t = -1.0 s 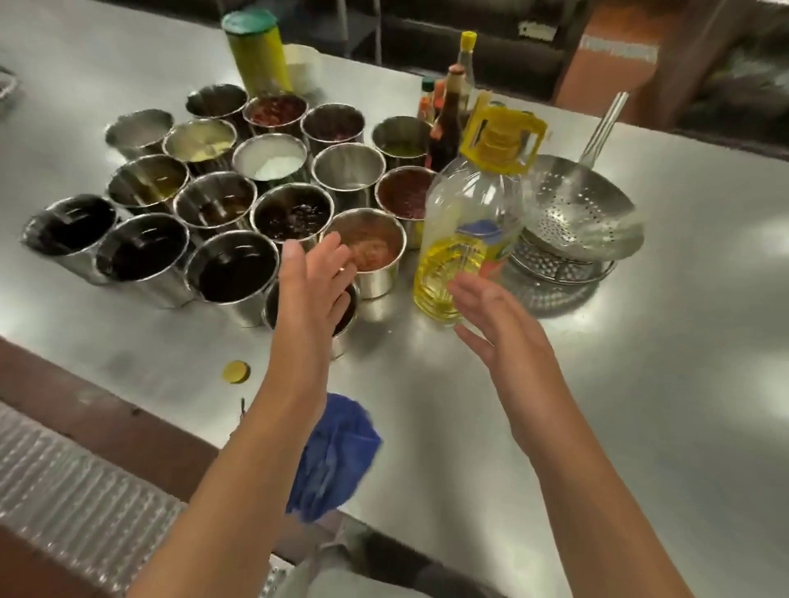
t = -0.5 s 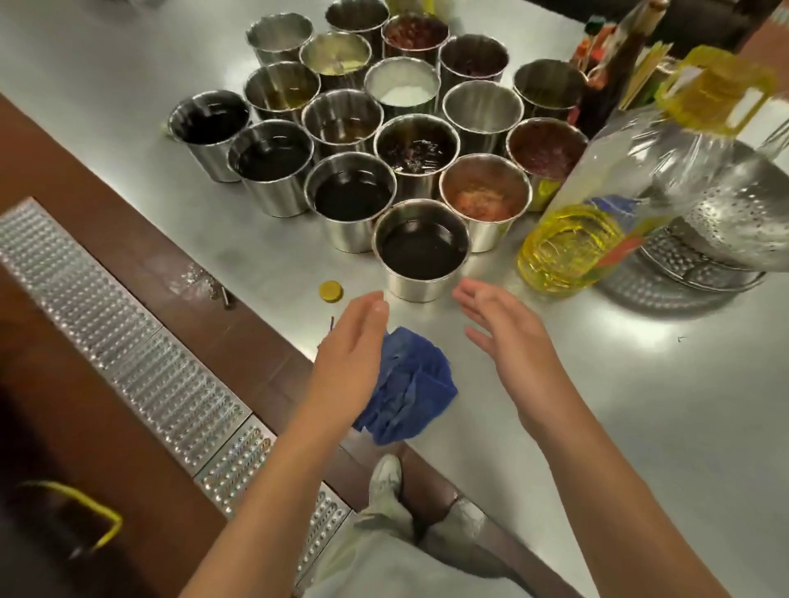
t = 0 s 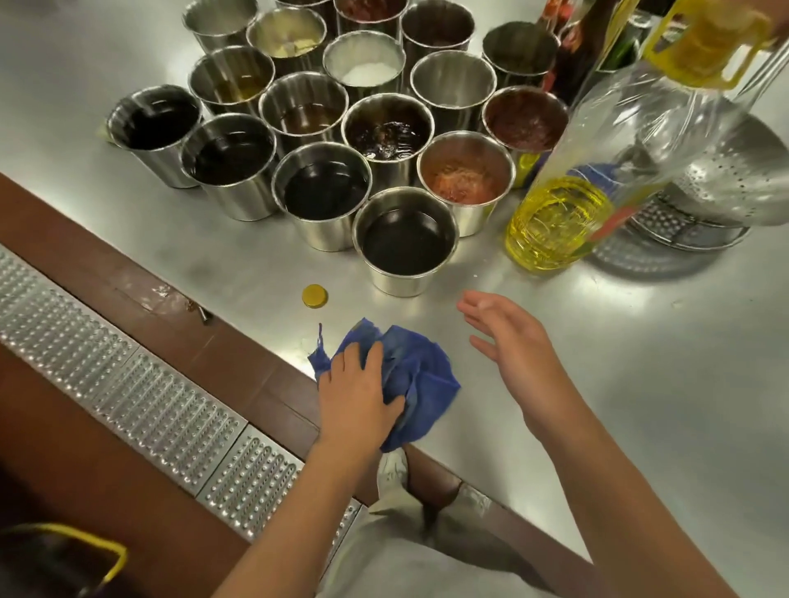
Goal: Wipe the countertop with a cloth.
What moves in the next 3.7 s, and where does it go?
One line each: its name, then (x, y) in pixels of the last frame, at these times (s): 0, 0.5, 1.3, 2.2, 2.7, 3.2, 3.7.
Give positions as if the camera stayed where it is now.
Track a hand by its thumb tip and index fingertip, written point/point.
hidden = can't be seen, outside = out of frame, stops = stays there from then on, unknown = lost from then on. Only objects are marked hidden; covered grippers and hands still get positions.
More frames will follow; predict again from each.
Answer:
blue cleaning cloth: (394, 376) (389, 372) (401, 349) (554, 296) (713, 295) (705, 272) (770, 296)
left hand: (403, 387)/(380, 343) (389, 418)/(397, 374) (434, 366)/(443, 333) (612, 312)/(614, 296) (786, 336)/(788, 325) (752, 280)/(762, 266) outside
right hand: (477, 301)/(461, 292) (464, 316)/(451, 301) (517, 334)/(500, 320) (755, 333)/(746, 325) outside outside outside

